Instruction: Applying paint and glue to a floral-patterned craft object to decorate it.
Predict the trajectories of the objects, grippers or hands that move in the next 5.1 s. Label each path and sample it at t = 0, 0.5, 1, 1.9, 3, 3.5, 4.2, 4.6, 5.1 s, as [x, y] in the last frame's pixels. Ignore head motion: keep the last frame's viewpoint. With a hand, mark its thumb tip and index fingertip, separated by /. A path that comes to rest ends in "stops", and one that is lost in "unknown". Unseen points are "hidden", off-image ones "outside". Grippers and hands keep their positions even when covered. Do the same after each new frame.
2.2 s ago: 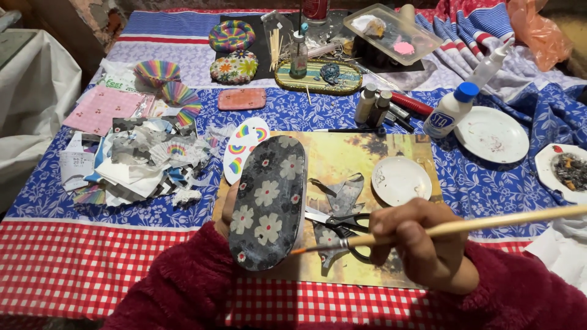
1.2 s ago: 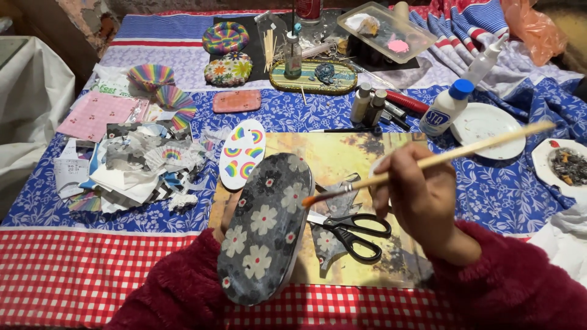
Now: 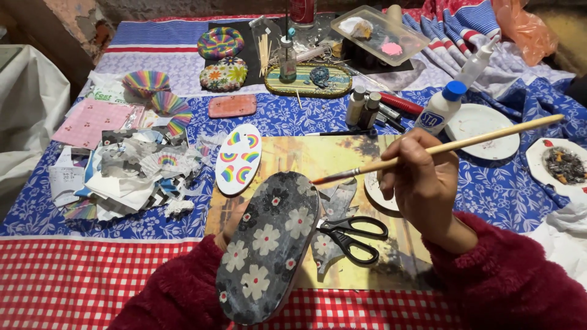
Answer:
oval gray floral case: [268, 248] [280, 209] [306, 202] [307, 208] [285, 184] [284, 184] [274, 172] [291, 183] [301, 212]
long wooden paintbrush: [438, 149] [447, 153] [383, 204] [377, 228] [428, 249] [461, 253] [509, 204] [458, 199] [424, 151]
left hand: [260, 177]/[298, 181] [254, 172]/[291, 171] [268, 186]/[304, 178] [272, 223]/[297, 189] [240, 178]/[292, 171] [236, 171]/[288, 161] [231, 155]/[270, 144] [250, 163]/[288, 157] [262, 174]/[306, 175]
right hand: [411, 141]/[392, 157] [425, 140]/[405, 159] [338, 198]/[327, 195] [329, 216]/[320, 206] [373, 231]/[361, 226] [406, 237]/[391, 229] [481, 192]/[462, 188] [413, 192]/[402, 186] [377, 150]/[369, 164]

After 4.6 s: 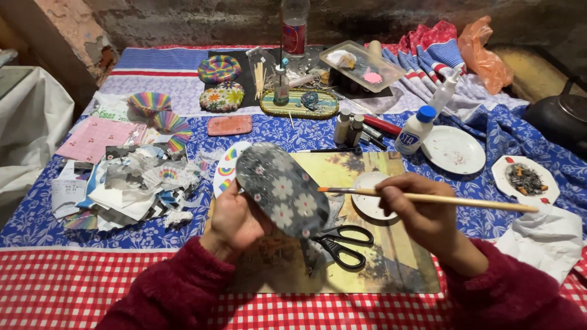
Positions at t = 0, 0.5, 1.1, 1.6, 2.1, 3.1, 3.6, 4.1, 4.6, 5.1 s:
oval gray floral case: [283, 190] [292, 216] [297, 226] [298, 229] [299, 231] [283, 205] [281, 208] [278, 201] stops
long wooden paintbrush: [427, 198] [396, 156] [377, 201] [368, 164] [352, 164] [410, 175] [436, 229] [439, 249] [419, 265] [422, 217]
left hand: [245, 171]/[281, 166] [257, 181]/[297, 182] [265, 183]/[305, 188] [267, 186]/[305, 191] [267, 187]/[307, 195] [256, 174]/[288, 172] [263, 179]/[292, 178] [257, 179]/[285, 175] [253, 176]/[283, 171] [250, 179]/[279, 172]
right hand: [390, 193]/[380, 189] [357, 156]/[351, 169] [327, 203]/[334, 210] [327, 167]/[330, 178] [312, 170]/[311, 181] [373, 169]/[366, 185] [397, 211]/[381, 216] [390, 226]/[378, 229] [387, 243]/[381, 236] [399, 205]/[383, 215]

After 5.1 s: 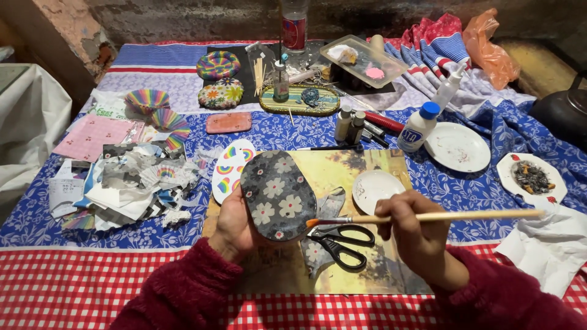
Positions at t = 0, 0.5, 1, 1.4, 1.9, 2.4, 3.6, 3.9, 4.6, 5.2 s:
oval gray floral case: [278, 195] [276, 197] [274, 193] [273, 193] [274, 194] [274, 193] [275, 204] [276, 211] [276, 232] [280, 245]
long wooden paintbrush: [424, 217] [438, 235] [392, 263] [383, 270] [397, 263] [408, 270] [429, 246] [427, 246] [432, 236] [431, 222]
left hand: [248, 177]/[278, 170] [248, 177]/[278, 171] [243, 177]/[274, 171] [242, 177]/[273, 172] [244, 178]/[273, 172] [244, 178]/[273, 170] [251, 181]/[281, 178] [257, 181]/[290, 181] [265, 197]/[289, 188] [274, 202]/[299, 196]
right hand: [400, 204]/[384, 215] [410, 212]/[397, 209] [379, 254]/[378, 246] [367, 263]/[367, 256] [378, 245]/[372, 238] [384, 249]/[378, 246] [400, 225]/[385, 224] [398, 230]/[385, 230] [402, 221]/[389, 222] [407, 205]/[392, 206]

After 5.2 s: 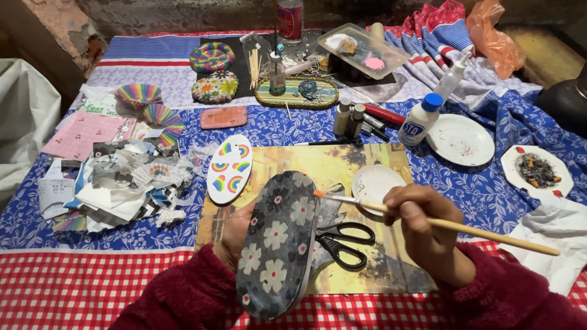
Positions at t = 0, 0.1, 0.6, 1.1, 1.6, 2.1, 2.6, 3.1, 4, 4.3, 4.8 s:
oval gray floral case: [277, 245] [276, 246] [278, 255] [284, 261] [294, 267] [293, 278] [296, 281] [302, 264] [295, 205] stops
long wooden paintbrush: [435, 223] [441, 220] [442, 201] [436, 186] [371, 143] [356, 147] [336, 153] [433, 125] [303, 316] [303, 313] [321, 307]
left hand: [270, 201]/[297, 194] [269, 200]/[296, 197] [279, 220]/[292, 199] [283, 237]/[293, 207] [290, 236]/[304, 205] [285, 232]/[308, 217] [289, 236]/[312, 221] [273, 211]/[305, 202] [250, 225]/[297, 195] [242, 228]/[295, 199] [247, 228]/[284, 200]
right hand: [409, 205]/[393, 205] [413, 204]/[399, 207] [419, 185]/[405, 188] [410, 174]/[400, 183] [372, 131]/[367, 148] [351, 139]/[351, 155] [334, 142]/[333, 157] [394, 123]/[382, 126] [293, 311]/[289, 297] [298, 307]/[292, 295] [309, 294]/[305, 278]

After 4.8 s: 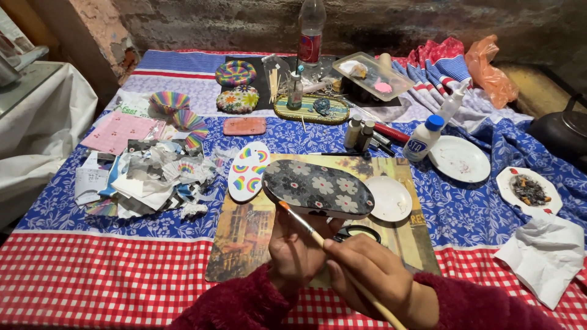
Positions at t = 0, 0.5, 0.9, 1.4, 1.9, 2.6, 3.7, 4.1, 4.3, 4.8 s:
long wooden paintbrush: [343, 266] [350, 266] [353, 268] [344, 265] [338, 264] [336, 265] [373, 266] [374, 270] stops
left hand: [277, 206]/[310, 183] [274, 206]/[308, 180] [274, 204]/[304, 181] [274, 208]/[308, 187] [277, 206]/[310, 188] [277, 206]/[307, 186] [268, 201]/[298, 182] [265, 199]/[293, 190] [264, 200]/[290, 182] [261, 199]/[284, 215]
right hand: [332, 257]/[331, 240] [338, 260]/[335, 240] [340, 260]/[340, 242] [332, 268]/[331, 244] [331, 267]/[331, 253] [325, 276]/[326, 253] [360, 262]/[366, 245] [365, 263]/[366, 248] stops

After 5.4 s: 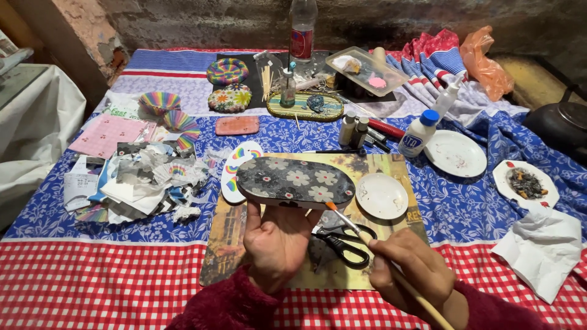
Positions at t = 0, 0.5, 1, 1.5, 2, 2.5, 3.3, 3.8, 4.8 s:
oval gray floral case: [295, 182] [292, 181] [294, 185] [237, 146] [272, 129] [288, 162] [265, 160] [276, 169] [292, 182]
long wooden paintbrush: [390, 266] [416, 266] [455, 274] [493, 221] [487, 206] [482, 208] [346, 172] [334, 199] [421, 203]
small gray paper scrap: hidden hidden hidden [314, 194] [314, 194] [314, 194] [314, 194] [314, 194] [379, 209]
left hand: [248, 195]/[276, 173] [241, 187]/[281, 165] [242, 184]/[276, 165] [200, 143]/[227, 127] [242, 118]/[267, 108] [253, 119]/[293, 147] [223, 114]/[273, 138] [236, 126]/[281, 151] [259, 135]/[298, 165]
right hand: [378, 256]/[377, 239] [400, 248]/[396, 238] [431, 257]/[418, 247] [483, 213]/[468, 211] [489, 202]/[476, 203] [488, 211]/[474, 211] [340, 181]/[334, 166] [323, 220]/[323, 196] [383, 221]/[394, 209]

